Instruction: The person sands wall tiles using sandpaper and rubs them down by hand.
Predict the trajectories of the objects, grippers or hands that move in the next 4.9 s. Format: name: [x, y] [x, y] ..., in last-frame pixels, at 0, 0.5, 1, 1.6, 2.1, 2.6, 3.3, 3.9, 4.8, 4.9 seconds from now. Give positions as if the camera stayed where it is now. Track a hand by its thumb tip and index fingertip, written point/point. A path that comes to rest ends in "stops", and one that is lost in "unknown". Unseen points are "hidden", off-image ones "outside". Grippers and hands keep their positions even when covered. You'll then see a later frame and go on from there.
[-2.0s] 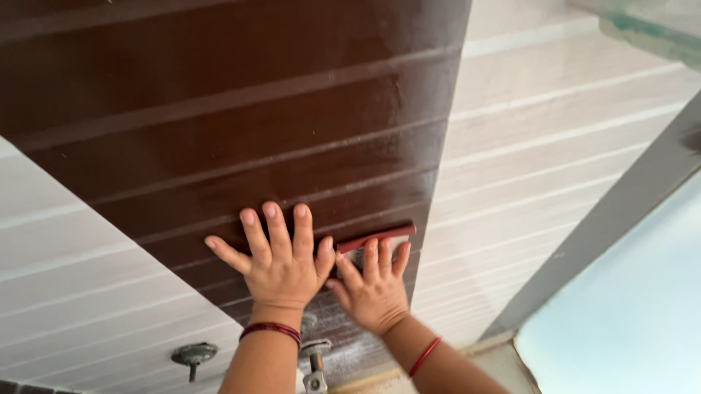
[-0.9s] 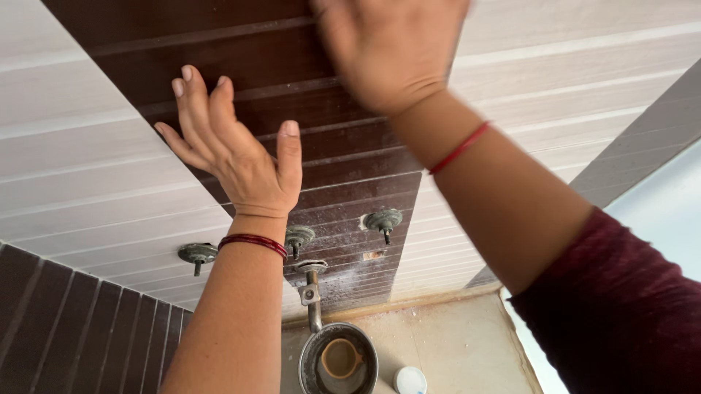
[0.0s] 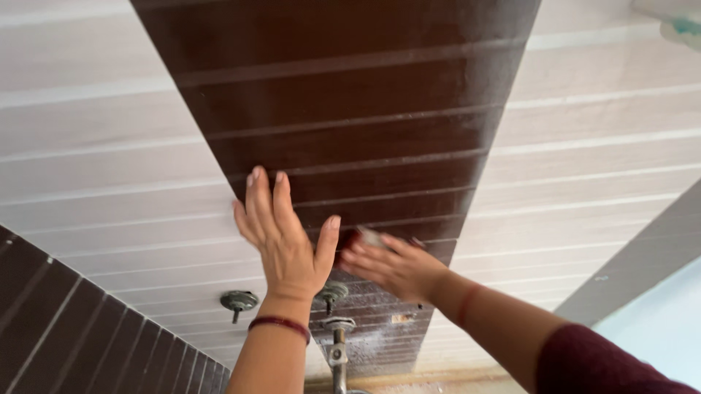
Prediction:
reddish-brown sandpaper sheet with pale backing: [367, 243] [333, 97] [415, 96] [312, 169] [227, 262] [2, 155] [49, 168] [262, 123] [502, 180] [536, 232]
left hand: [334, 220]/[275, 175] [280, 232]/[212, 196] [231, 243]/[191, 198] [139, 252]/[120, 236] [74, 272]/[94, 262] outside/[18, 260] outside/[10, 251] [161, 235]/[132, 243] [401, 228]/[368, 168] [413, 225]/[378, 166]
right hand: [373, 279]/[343, 258] [302, 174]/[285, 126] [348, 155]/[352, 100] [281, 216]/[255, 179] [244, 282]/[197, 267] [50, 220]/outside [86, 221]/[12, 197] [222, 184]/[205, 137] [436, 194]/[484, 163] [484, 224]/[537, 211]

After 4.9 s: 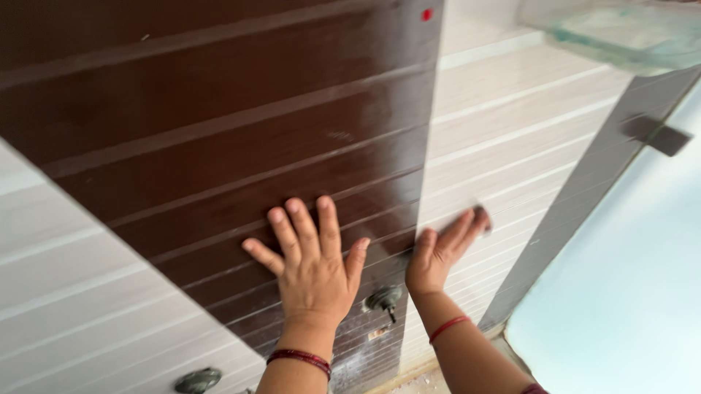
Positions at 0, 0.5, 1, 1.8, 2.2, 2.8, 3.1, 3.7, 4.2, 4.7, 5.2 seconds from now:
reddish-brown sandpaper sheet with pale backing: [471, 222] [541, 141] [601, 111] [690, 68] [603, 114] [593, 87] [537, 94] outside [650, 104] [628, 114] [556, 145]
left hand: [369, 245]/[324, 198] [456, 205]/[440, 153] [515, 185]/[491, 131] [529, 172]/[530, 113] [527, 166]/[527, 114] [509, 174]/[526, 123] [492, 179]/[512, 129] [551, 169]/[552, 117] [552, 185]/[558, 124] [527, 203]/[551, 132] [492, 211]/[483, 161]
right hand: [427, 225]/[467, 204] [474, 164]/[518, 132] [500, 131]/[536, 99] [629, 70]/[663, 48] [554, 133]/[594, 107] [526, 117]/[572, 82] [509, 124]/[549, 88] [609, 100]/[666, 53] [571, 158]/[603, 112] [566, 163]/[593, 121] [522, 184]/[532, 143]

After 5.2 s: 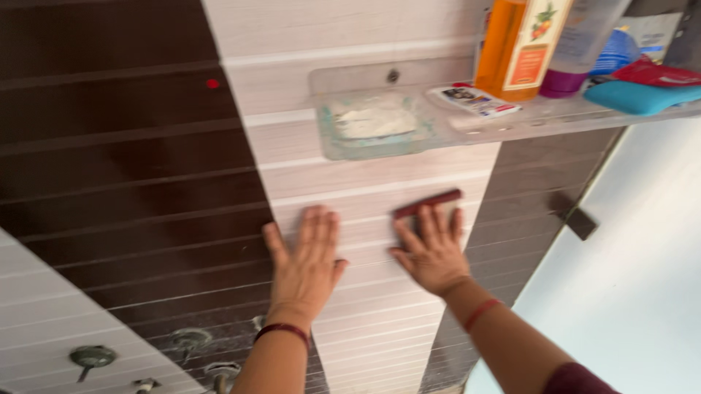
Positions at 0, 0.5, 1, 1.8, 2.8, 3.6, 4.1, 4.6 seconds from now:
reddish-brown sandpaper sheet with pale backing: [430, 213] [287, 269] [211, 248] [201, 284] [67, 221] [154, 309] [224, 240] [299, 219]
left hand: [349, 265]/[341, 218] [239, 286]/[212, 242] [160, 299]/[115, 263] [101, 317]/[64, 288] outside [23, 297]/[12, 290] [205, 268]/[147, 241] [277, 256]/[207, 235]
right hand: [394, 245]/[409, 208] [278, 303]/[260, 274] [208, 291]/[184, 260] [198, 323]/[165, 294] [76, 279]/[51, 245] [155, 349]/[125, 321] [206, 281]/[198, 246] [279, 246]/[297, 215]

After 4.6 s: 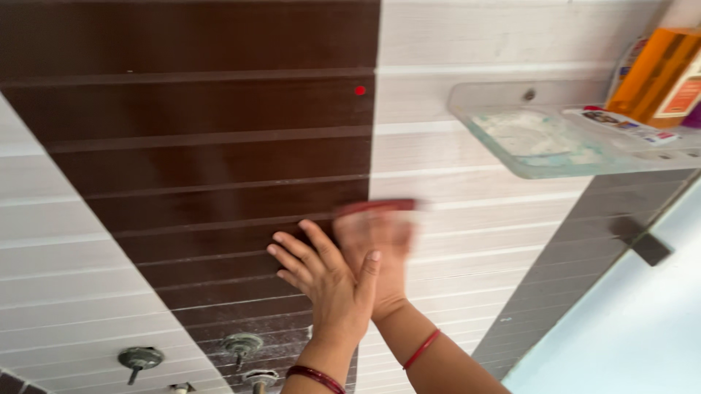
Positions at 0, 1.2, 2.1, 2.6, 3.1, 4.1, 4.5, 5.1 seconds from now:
reddish-brown sandpaper sheet with pale backing: [378, 219] [489, 210] [556, 194] [303, 163] [206, 271] [141, 246] [164, 252] [188, 249]
left hand: [373, 254]/[294, 229] [449, 232]/[359, 229] [332, 256]/[272, 257] [208, 275]/[178, 291] [67, 311]/[98, 312] [82, 295]/[109, 299] [187, 267]/[171, 233] [243, 239]/[171, 249]
right hand: [354, 245]/[377, 215] [456, 239]/[483, 209] [467, 194]/[515, 165] [264, 223]/[253, 179] [214, 309]/[171, 284] [137, 305]/[107, 264] [209, 306]/[182, 255] [254, 238]/[244, 194]

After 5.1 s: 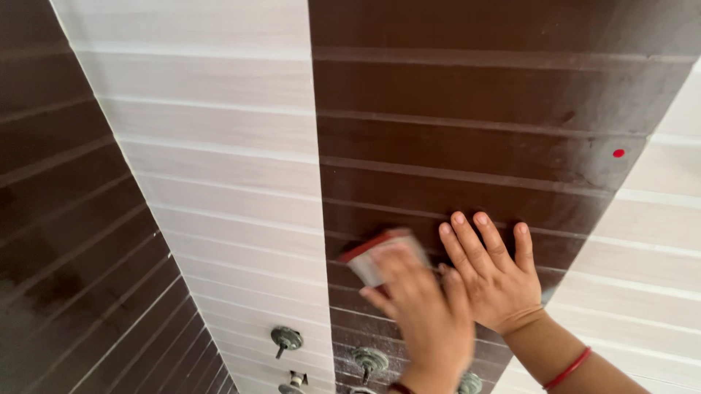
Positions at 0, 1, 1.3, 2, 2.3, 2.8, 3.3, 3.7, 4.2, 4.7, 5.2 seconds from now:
reddish-brown sandpaper sheet with pale backing: [386, 259] [366, 271] [286, 269] [364, 286] [383, 293] [353, 279] [336, 298] [370, 307] [379, 308] [331, 291] [381, 204]
left hand: [433, 265]/[372, 255] [428, 267]/[366, 247] [343, 251]/[290, 256] [408, 290]/[365, 272] [430, 309]/[386, 275] [403, 295]/[364, 263] [394, 315]/[347, 281] [418, 345]/[372, 286] [424, 351]/[382, 291] [383, 320]/[338, 279] [419, 275]/[416, 217]
right hand: [443, 266]/[445, 226] [449, 273]/[453, 233] [450, 273]/[453, 234] [444, 296]/[481, 251] [443, 314]/[473, 249] [449, 322]/[465, 257] [455, 323]/[462, 261] [458, 323]/[464, 261] [468, 328]/[464, 263] [476, 328]/[464, 264] [486, 328]/[464, 270]

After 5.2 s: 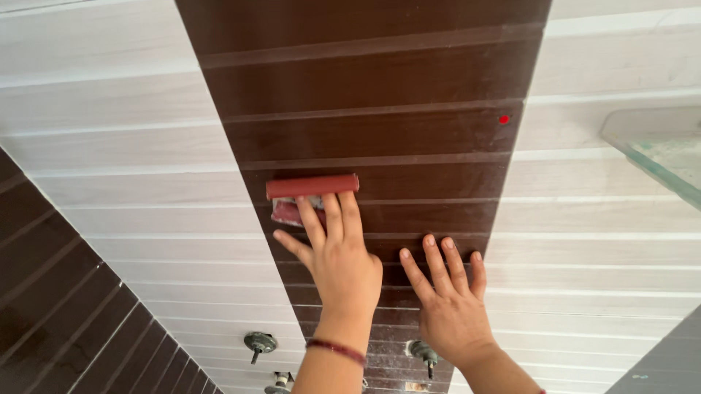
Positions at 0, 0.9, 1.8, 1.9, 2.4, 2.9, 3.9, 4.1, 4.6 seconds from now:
reddish-brown sandpaper sheet with pale backing: [311, 199] [397, 238] [444, 248] [429, 271] [412, 254] [495, 227] [487, 238] [434, 210] [452, 224]
left hand: [361, 264]/[347, 207] [417, 279]/[425, 238] [454, 285]/[476, 248] [458, 311]/[472, 279] [410, 274]/[397, 234] [407, 244]/[382, 206] [393, 247]/[365, 205] [433, 241]/[388, 201] [447, 246]/[404, 201]
right hand: [433, 303]/[404, 252] [465, 302]/[447, 250] [517, 288]/[498, 267] [501, 293]/[480, 272] [413, 267]/[414, 217] [473, 229]/[487, 211] [465, 261]/[461, 220] [453, 228]/[452, 189] [456, 242]/[448, 215]

